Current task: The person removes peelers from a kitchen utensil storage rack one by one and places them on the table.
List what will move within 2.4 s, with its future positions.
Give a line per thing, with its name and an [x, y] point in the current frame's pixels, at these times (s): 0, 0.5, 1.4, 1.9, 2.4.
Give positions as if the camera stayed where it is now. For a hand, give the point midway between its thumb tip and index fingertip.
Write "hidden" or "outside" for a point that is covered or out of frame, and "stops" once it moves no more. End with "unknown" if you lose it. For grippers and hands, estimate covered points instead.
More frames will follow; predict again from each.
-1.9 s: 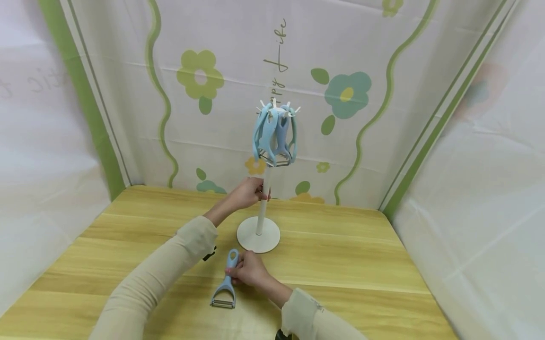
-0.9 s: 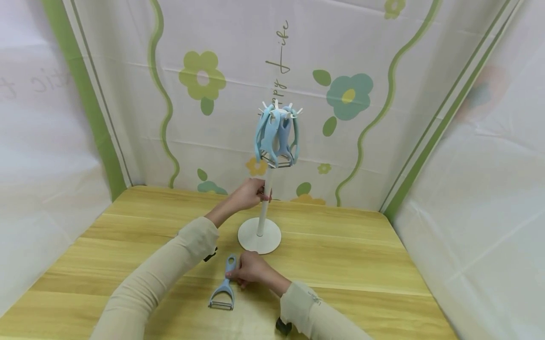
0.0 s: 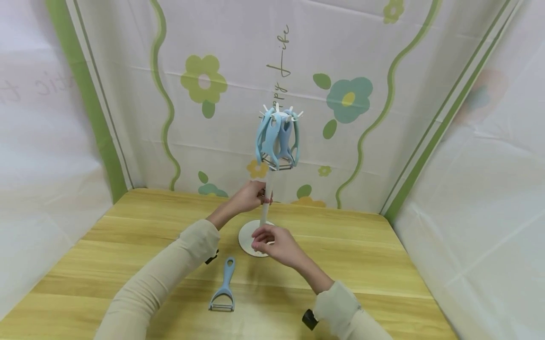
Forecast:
right hand: [251, 244] [265, 214] [287, 156] [287, 137] [288, 136]

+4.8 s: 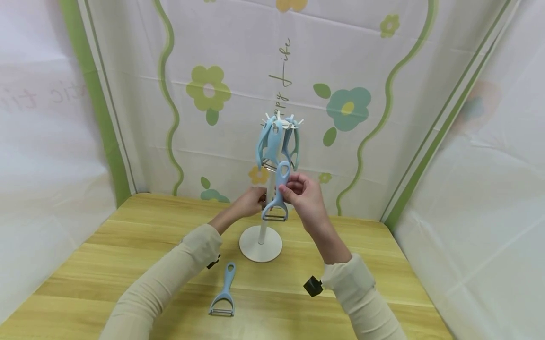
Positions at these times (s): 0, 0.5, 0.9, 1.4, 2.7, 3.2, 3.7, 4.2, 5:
periwinkle blue Y-shaped peeler: [280, 192] [275, 208] [273, 217] [270, 227] [262, 260] [256, 276] [253, 285] [251, 288] [247, 291]
right hand: [280, 185] [275, 202] [272, 212] [269, 223] [260, 255] [255, 268] [251, 277] stops

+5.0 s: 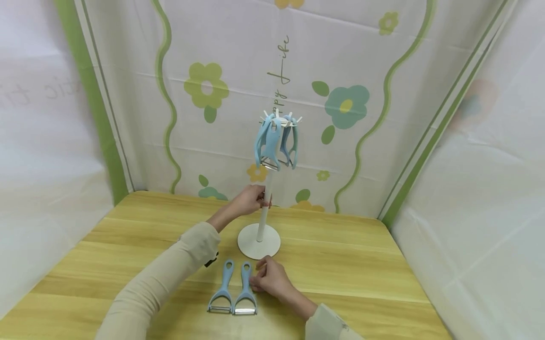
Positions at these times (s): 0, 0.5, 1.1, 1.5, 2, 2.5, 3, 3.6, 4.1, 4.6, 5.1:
light blue wide-handled peeler: [272, 144] [272, 144] [272, 144] [272, 144] [272, 144] [272, 144] [272, 144] [272, 144] [283, 145] [289, 143] [290, 143]
right hand: [252, 277] [256, 275] [262, 266] [266, 255] [273, 233] [275, 200] [285, 167] [284, 146] [280, 141] [285, 139] [286, 140]

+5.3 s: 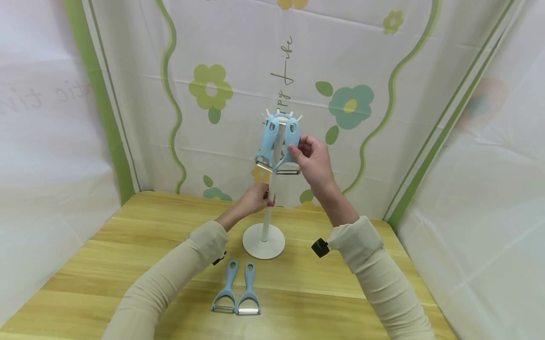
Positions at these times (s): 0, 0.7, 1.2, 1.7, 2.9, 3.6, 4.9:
light blue wide-handled peeler: [290, 146] [287, 175] [285, 195] [285, 213] [279, 261] [275, 284] [273, 289]
right hand: [289, 145] [284, 175] [283, 195] [283, 214] [277, 259] [274, 281] [277, 279]

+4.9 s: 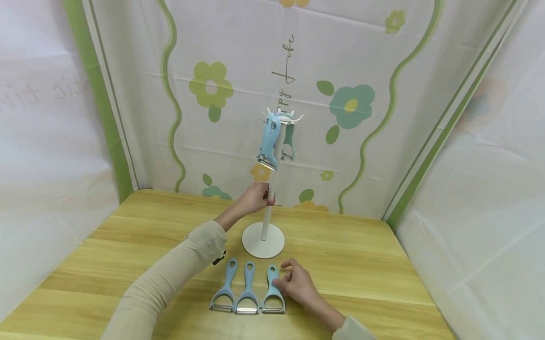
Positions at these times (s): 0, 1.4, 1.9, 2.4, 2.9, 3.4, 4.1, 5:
light blue wide-handled peeler: [270, 142] [270, 142] [270, 142] [270, 142] [270, 142] [270, 142] [288, 145] [297, 143]
right hand: [276, 279] [279, 273] [278, 270] [278, 253] [285, 223] [295, 185] [287, 139] [292, 142]

